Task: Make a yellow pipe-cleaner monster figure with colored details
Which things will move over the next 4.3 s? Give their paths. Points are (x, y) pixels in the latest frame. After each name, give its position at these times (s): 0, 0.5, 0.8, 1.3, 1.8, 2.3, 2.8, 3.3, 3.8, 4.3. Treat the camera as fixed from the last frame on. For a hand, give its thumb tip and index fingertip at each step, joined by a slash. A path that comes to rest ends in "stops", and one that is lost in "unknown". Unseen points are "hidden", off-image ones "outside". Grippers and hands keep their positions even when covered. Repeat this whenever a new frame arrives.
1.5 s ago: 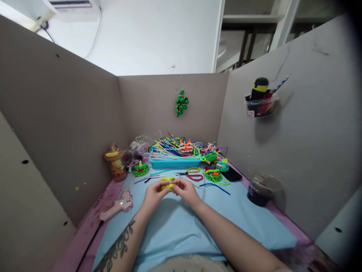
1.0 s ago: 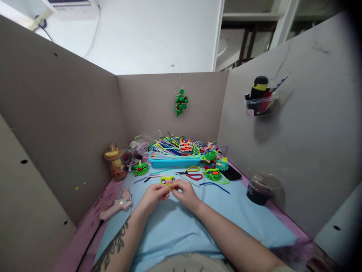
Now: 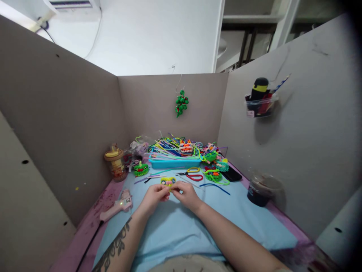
left hand: (171, 188)/(169, 194) (172, 188)/(171, 186) (171, 189)/(171, 188) (171, 191)/(170, 180) (167, 187)/(170, 185) (169, 190)/(172, 187) (169, 189)/(172, 188) (167, 187)/(168, 188) (171, 191)/(172, 190) (169, 185)/(166, 194)
right hand: (172, 190)/(169, 191) (172, 187)/(171, 189) (171, 188)/(171, 190) (172, 188)/(169, 184) (172, 186)/(170, 183) (171, 188)/(169, 188) (172, 187)/(170, 189) (172, 188)/(172, 191) (172, 189)/(171, 192) (171, 190)/(167, 186)

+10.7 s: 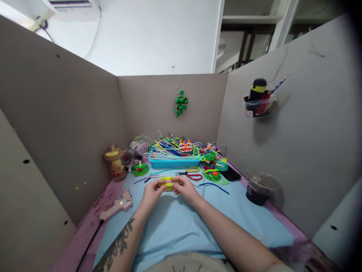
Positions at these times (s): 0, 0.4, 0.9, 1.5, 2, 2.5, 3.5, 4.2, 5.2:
twisted yellow pipe-cleaner strip: (169, 185) (170, 185) (171, 186) (182, 182) (177, 181) (176, 182) (175, 185) (174, 186) (172, 184)
left hand: (167, 186)/(167, 184) (168, 186)/(169, 185) (168, 185)/(168, 189) (158, 184)/(158, 177) (162, 181)/(161, 179) (161, 181)/(163, 179) (161, 179)/(158, 175) (166, 182)/(163, 176) (166, 182)/(163, 177)

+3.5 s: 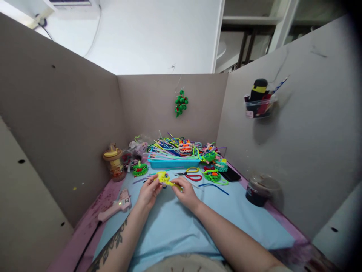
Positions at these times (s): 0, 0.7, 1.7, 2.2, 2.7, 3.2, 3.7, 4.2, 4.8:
twisted yellow pipe-cleaner strip: (174, 185) (173, 187) (171, 184) (171, 187) (172, 190) (173, 193) stops
left hand: (160, 179)/(157, 176) (165, 182)/(162, 176) (166, 182)/(162, 177) (166, 182)/(163, 178) (167, 182)/(163, 178) (165, 182)/(163, 178) (166, 184)/(166, 180) (165, 183)/(165, 180) (166, 182)/(163, 179)
right hand: (174, 186)/(170, 183) (172, 189)/(169, 184) (173, 185)/(170, 186) (171, 185)/(170, 187) (170, 185)/(170, 185) (168, 184)/(170, 184) (170, 186)/(169, 187) (168, 184)/(169, 186) (167, 183)/(169, 186)

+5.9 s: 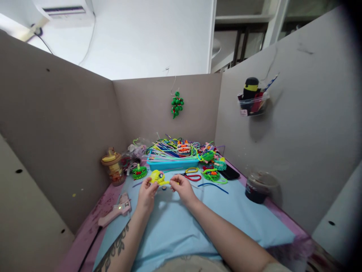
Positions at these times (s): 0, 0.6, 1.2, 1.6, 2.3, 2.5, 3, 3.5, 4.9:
twisted yellow pipe-cleaner strip: (166, 183) (170, 194) (171, 194) (168, 187) (172, 185) (173, 185) (173, 186) (171, 183) hidden
left hand: (157, 182)/(152, 179) (160, 183)/(155, 179) (162, 184)/(158, 179) (164, 184)/(162, 180) (163, 185)/(163, 178) (163, 184)/(163, 177) (164, 185)/(164, 178) (163, 185)/(163, 177) (162, 184)/(159, 182)
right hand: (170, 181)/(172, 182) (165, 188)/(167, 185) (166, 188)/(167, 188) (167, 188)/(170, 188) (172, 186)/(169, 186) (172, 185)/(170, 186) (174, 184)/(171, 187) (174, 183)/(170, 183) (168, 186)/(168, 188)

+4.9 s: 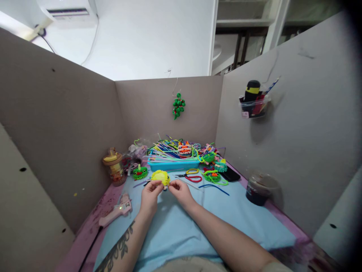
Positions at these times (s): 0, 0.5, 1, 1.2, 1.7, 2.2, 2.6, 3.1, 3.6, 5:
twisted yellow pipe-cleaner strip: hidden (168, 186) (169, 193) (170, 193) (165, 191) (169, 180) (168, 183) (165, 183) (164, 184) (168, 182)
left hand: (163, 185)/(161, 182) (165, 185)/(159, 181) (162, 186)/(156, 183) (163, 186)/(156, 182) (158, 182)/(150, 180) (161, 183)/(156, 180) (163, 187)/(159, 179) (162, 184)/(157, 178) (157, 183)/(153, 176) (164, 185)/(163, 175)
right hand: (169, 187)/(170, 189) (169, 188)/(169, 190) (168, 187)/(165, 184) (167, 188)/(165, 184) (166, 196)/(164, 191) (175, 178)/(175, 176) (175, 178)/(174, 177) (173, 181)/(173, 181) (172, 184)/(173, 183) (174, 179)/(176, 178)

